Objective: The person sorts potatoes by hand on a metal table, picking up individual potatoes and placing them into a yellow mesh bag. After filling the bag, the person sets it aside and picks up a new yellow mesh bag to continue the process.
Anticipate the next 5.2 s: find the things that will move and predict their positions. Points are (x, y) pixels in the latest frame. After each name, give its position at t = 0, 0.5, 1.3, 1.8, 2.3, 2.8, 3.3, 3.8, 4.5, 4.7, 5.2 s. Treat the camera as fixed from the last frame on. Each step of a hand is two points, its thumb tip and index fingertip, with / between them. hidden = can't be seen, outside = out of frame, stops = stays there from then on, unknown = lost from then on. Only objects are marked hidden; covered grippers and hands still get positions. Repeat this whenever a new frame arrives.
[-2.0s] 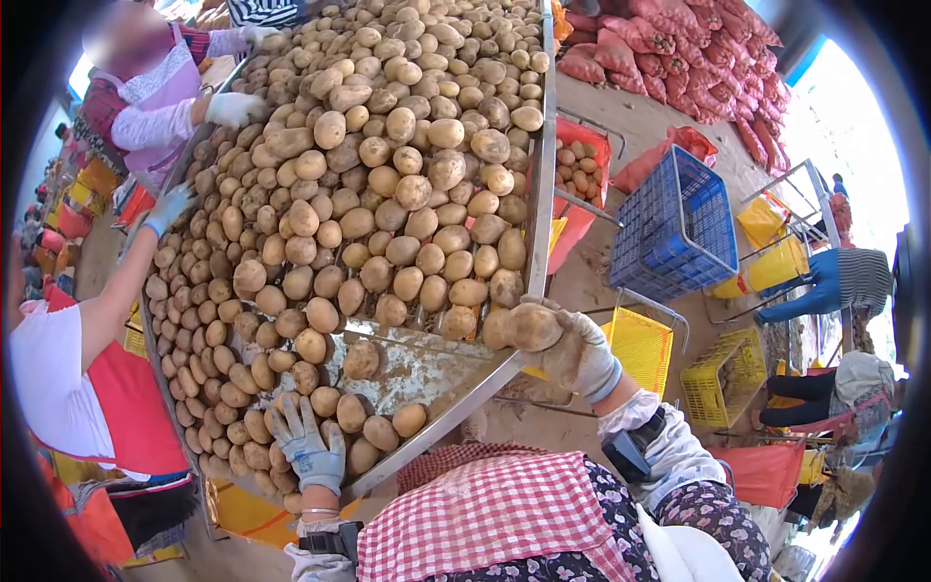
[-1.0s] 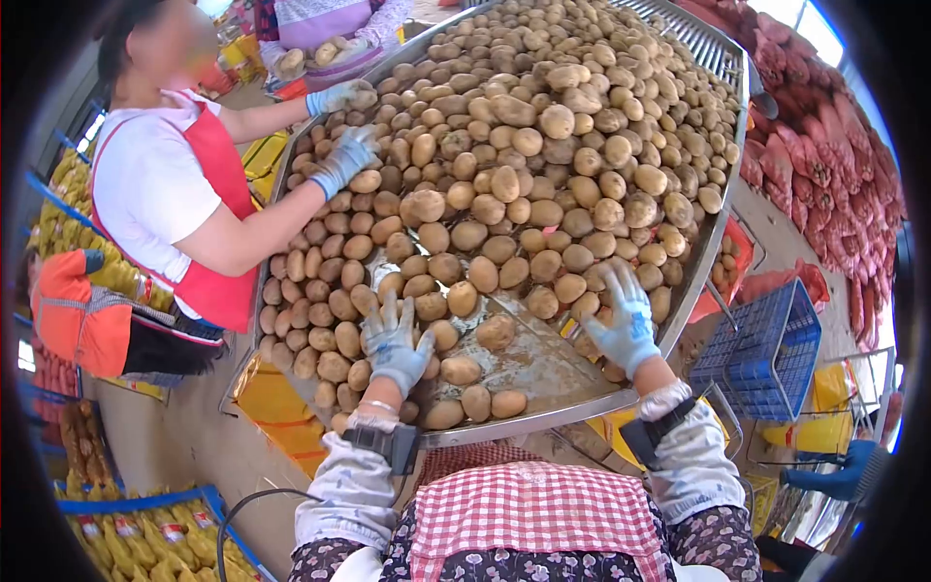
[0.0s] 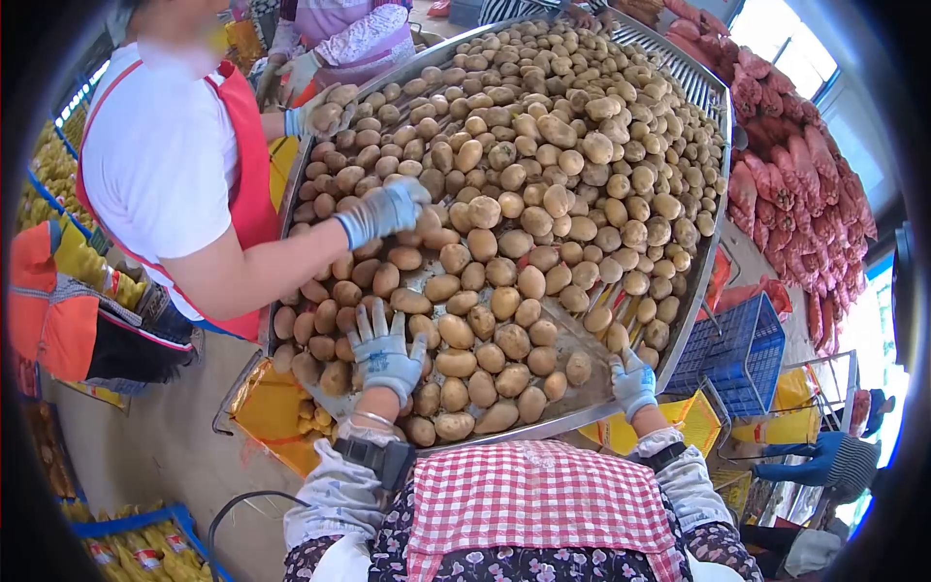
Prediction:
smooth round potato: (579, 367) (574, 356) (624, 327) (634, 316) (634, 316) hidden hidden hidden hidden hidden hidden
handful of potatoes: hidden hidden hidden hidden hidden hidden hidden (640, 277) (735, 302) (723, 272) hidden
left hand: (430, 346)/(406, 309) (479, 353)/(472, 302) (522, 356)/(533, 326) (563, 313)/(560, 297) (561, 315)/(564, 296) (530, 253)/(528, 230) (487, 290)/(489, 262) (506, 349)/(512, 308) (498, 349)/(499, 305) (492, 342)/(489, 300) (411, 322)/(386, 286)
right hand: (606, 359)/(608, 356) (580, 357)/(583, 347) (637, 345)/(606, 329) (639, 325)/(637, 313) (600, 280)/(604, 287) (566, 263)/(582, 250) (568, 267)/(579, 261) (673, 269)/(634, 247) (754, 297)/(735, 290) (742, 269)/(734, 271) (565, 361)/(555, 310)

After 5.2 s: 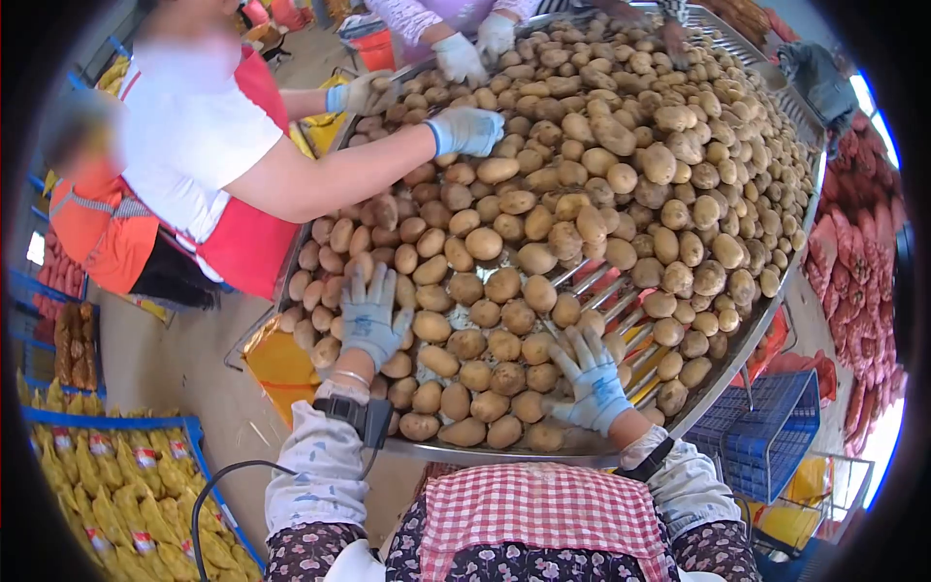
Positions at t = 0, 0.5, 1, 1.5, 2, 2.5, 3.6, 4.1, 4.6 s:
rough brown potato: (543, 377) (543, 377) (543, 377) (543, 377) (543, 377) (535, 335) hidden hidden hidden
oval brown potato: hidden hidden hidden hidden hidden hidden hidden (412, 335) (376, 302)
left hand: (408, 314)/(390, 273) (362, 374)/(332, 336) (392, 388)/(359, 342) (385, 384)/(351, 358) (345, 361)/(312, 344) (397, 368)/(375, 326) (422, 303)/(413, 270) (412, 293)/(419, 289) (394, 311)/(368, 285)
right hand: (551, 399)/(557, 342) (495, 406)/(481, 346) (482, 429)/(448, 378) (487, 414)/(464, 366) (476, 395)/(457, 353) (539, 290)/(493, 298) (553, 281)/(562, 260) (528, 285)/(533, 247) (579, 282)/(586, 252)

